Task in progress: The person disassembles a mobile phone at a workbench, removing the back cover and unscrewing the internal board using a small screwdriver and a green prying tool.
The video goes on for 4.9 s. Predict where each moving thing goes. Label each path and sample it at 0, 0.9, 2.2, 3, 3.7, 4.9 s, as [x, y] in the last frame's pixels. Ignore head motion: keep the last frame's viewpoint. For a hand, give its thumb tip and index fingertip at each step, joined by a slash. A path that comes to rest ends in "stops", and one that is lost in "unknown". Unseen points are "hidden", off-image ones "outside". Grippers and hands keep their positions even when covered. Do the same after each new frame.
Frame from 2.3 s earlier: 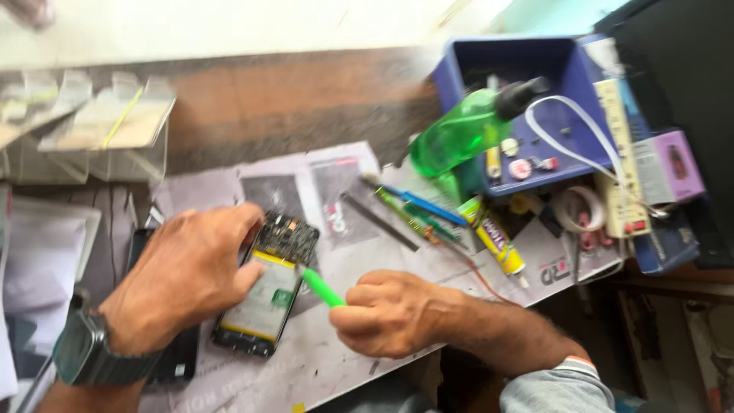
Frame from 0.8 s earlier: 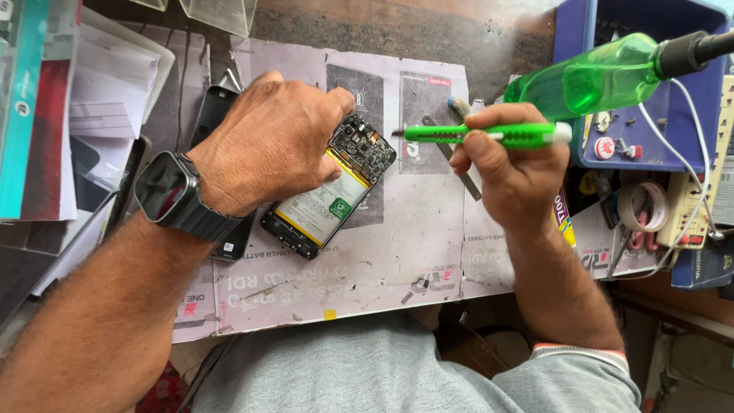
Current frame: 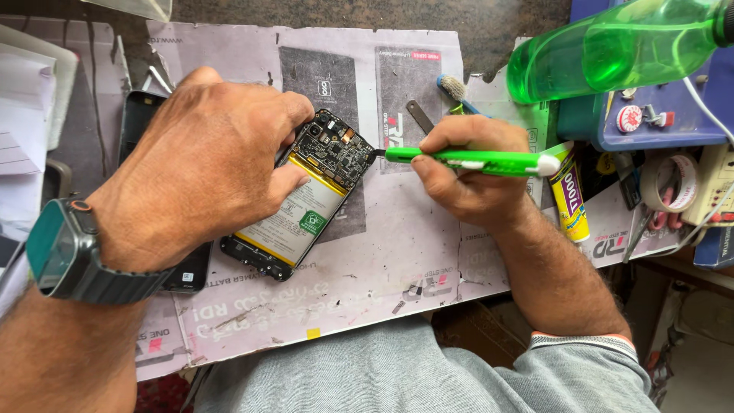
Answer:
green utility knife: [468, 159] [476, 171] [460, 172] [445, 185] [436, 210] [437, 203]
black phone circuit board: [336, 146] [337, 150] [341, 148] [340, 158] [339, 165] [340, 165]
left hand: [305, 168]/[291, 138] [305, 162]/[328, 110] [320, 174]/[323, 109] [333, 185]/[343, 126] [330, 189]/[347, 133] [329, 189]/[347, 135]
right hand: [427, 156]/[435, 144] [485, 167]/[462, 152] [456, 174]/[461, 160] [454, 189]/[448, 173] [458, 219]/[453, 208] [459, 215]/[452, 202]

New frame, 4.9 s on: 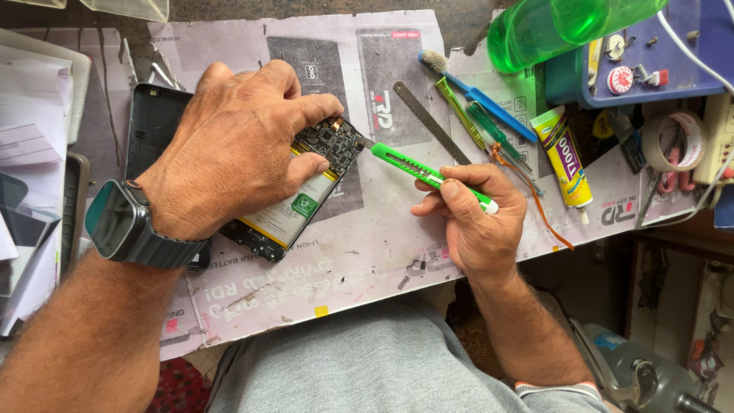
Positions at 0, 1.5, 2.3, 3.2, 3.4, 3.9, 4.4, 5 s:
green utility knife: [430, 176] [420, 182] [437, 177] [456, 186] [461, 160] [423, 141] [422, 149] [347, 129]
left hand: [323, 167]/[336, 114] [322, 165]/[331, 107] [319, 161]/[333, 109] [318, 159]/[334, 110] [319, 161]/[334, 100] [308, 159]/[311, 98] [307, 157]/[312, 96] [316, 133]/[317, 106]
right hand: [453, 185]/[445, 174] [436, 197]/[437, 183] [451, 195]/[455, 180] [464, 197]/[481, 184] [477, 166]/[488, 149] [433, 150]/[437, 140] [426, 157]/[429, 144] [340, 144]/[347, 112]

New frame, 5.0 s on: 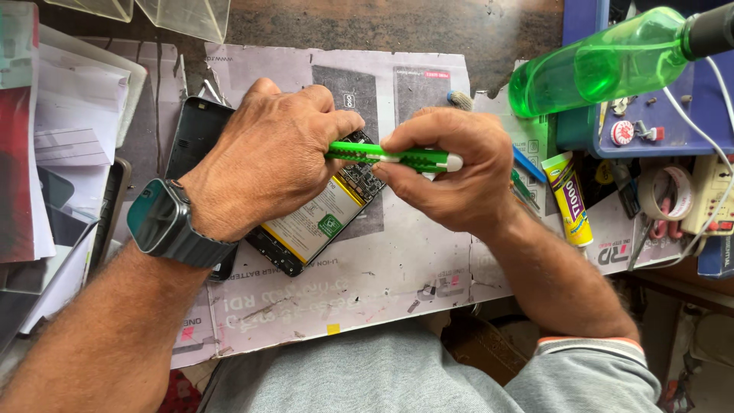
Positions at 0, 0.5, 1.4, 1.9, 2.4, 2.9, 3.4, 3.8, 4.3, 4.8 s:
green utility knife: [390, 156] [450, 160] [458, 157] [443, 190] [458, 138] [446, 199] [441, 199] [444, 201] [436, 198] [437, 204]
black phone circuit board: [359, 170] [359, 164] [361, 157] [362, 159] [358, 158] [358, 155] [360, 160] [358, 160] [364, 156] [366, 156]
left hand: [352, 155]/[354, 129] [322, 165]/[347, 117] [311, 151]/[336, 136] [310, 149]/[337, 139] [319, 169]/[339, 132] [314, 164]/[338, 130] [328, 173]/[343, 161] [327, 175]/[335, 170] [330, 161]/[340, 159] [322, 155]/[331, 136]
right hand: [381, 169]/[392, 141] [407, 159]/[407, 143] [424, 153]/[427, 140] [414, 166]/[414, 156] [424, 140]/[425, 132] [408, 197]/[413, 183] [403, 199]/[406, 184] stops

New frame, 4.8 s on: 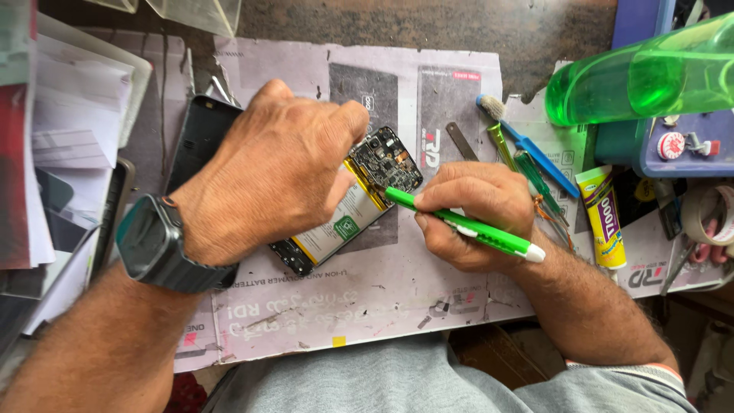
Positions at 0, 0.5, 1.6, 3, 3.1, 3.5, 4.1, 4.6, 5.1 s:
green utility knife: [459, 221] [455, 187] [490, 152] [500, 150] [501, 152] [506, 192] [522, 145] [500, 160] [506, 154]
opened smartphone with exposed battery: [341, 202] [342, 202] [331, 202] [345, 183] [347, 184] [369, 203] [355, 182] [356, 184] [358, 189]
black phone circuit board: [384, 164] [385, 168] [397, 192] [389, 141] [390, 143] [405, 164] [387, 136] [384, 137] [383, 141]
left hand: [337, 160]/[347, 141] [353, 177]/[343, 151] [357, 240]/[357, 171] [381, 205]/[348, 132] [380, 202]/[345, 135] [397, 223]/[368, 168] [385, 193]/[346, 133] [381, 191]/[361, 95] [384, 196]/[352, 111]
right hand: [422, 212]/[427, 200] [418, 187]/[420, 168] [442, 170]/[444, 148] [451, 150]/[465, 133] [452, 152]/[467, 134] [469, 190]/[476, 175] [478, 140]/[472, 127] [455, 151]/[453, 137] [457, 144]/[455, 134]

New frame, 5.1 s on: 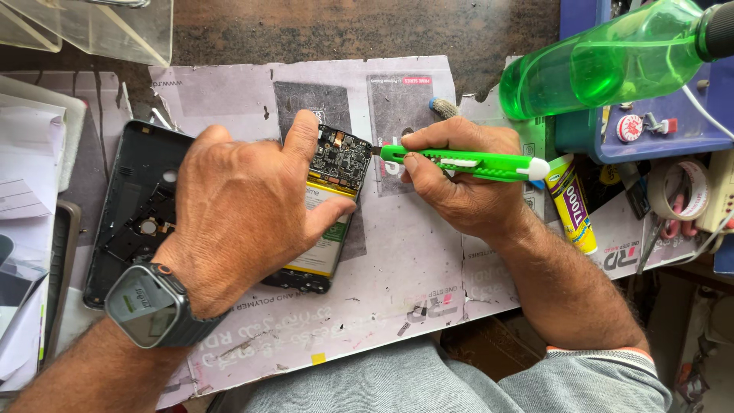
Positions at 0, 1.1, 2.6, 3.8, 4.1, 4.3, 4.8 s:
green utility knife: [461, 161] [456, 175] [459, 175] [414, 213] [443, 182] [443, 175] [454, 161]
opened smartphone with exposed battery: [320, 208] [327, 222] [352, 216] [353, 221] [353, 221] [352, 224] [356, 219]
black phone circuit board: [339, 157] [333, 169] [338, 166] [336, 173] [338, 173] [339, 174] [353, 167]
left hand: [347, 212]/[305, 131] [347, 218]/[304, 153] [343, 220]/[300, 159] [347, 226]/[299, 166] [346, 225]/[302, 166] [344, 227]/[306, 169] [333, 197]/[332, 157]
right hand: [412, 154]/[410, 144] [408, 165]/[410, 151] [408, 168]/[416, 154] [379, 181]/[380, 169] [393, 168]/[400, 152] [395, 168]/[402, 150] [405, 162]/[410, 143]

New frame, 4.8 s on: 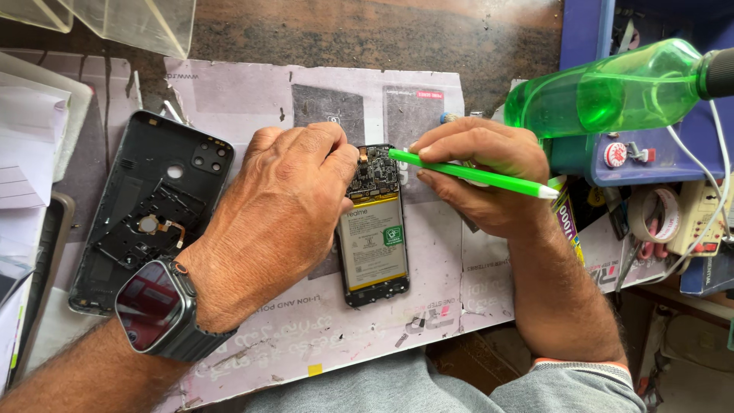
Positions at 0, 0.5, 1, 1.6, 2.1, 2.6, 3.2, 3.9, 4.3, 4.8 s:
green utility knife: [470, 173] [464, 176] [508, 173] [507, 200] [501, 209] [491, 209] [477, 241] [485, 175] stops
opened smartphone with exposed battery: [370, 225] [362, 231] [324, 218] [322, 224] [326, 223] [327, 222] [326, 224] [321, 226] stops
black phone circuit board: [370, 173] [369, 180] [369, 182] [364, 184] [366, 183] [366, 183] [366, 186] [362, 186] stops
left hand: [348, 202]/[351, 162] [398, 240]/[336, 151] [361, 239]/[349, 147] [343, 212]/[345, 148] [346, 216]/[346, 150] [345, 216]/[346, 150] [344, 216]/[344, 153] [338, 210]/[350, 146] [335, 192]/[369, 142] [345, 174]/[373, 144]
right hand: [420, 171]/[429, 153] [414, 176]/[421, 158] [446, 170]/[455, 154] [456, 189]/[467, 176] [460, 200]/[461, 182] [448, 202]/[453, 184] [436, 215]/[440, 203] [451, 178]/[449, 170] stops

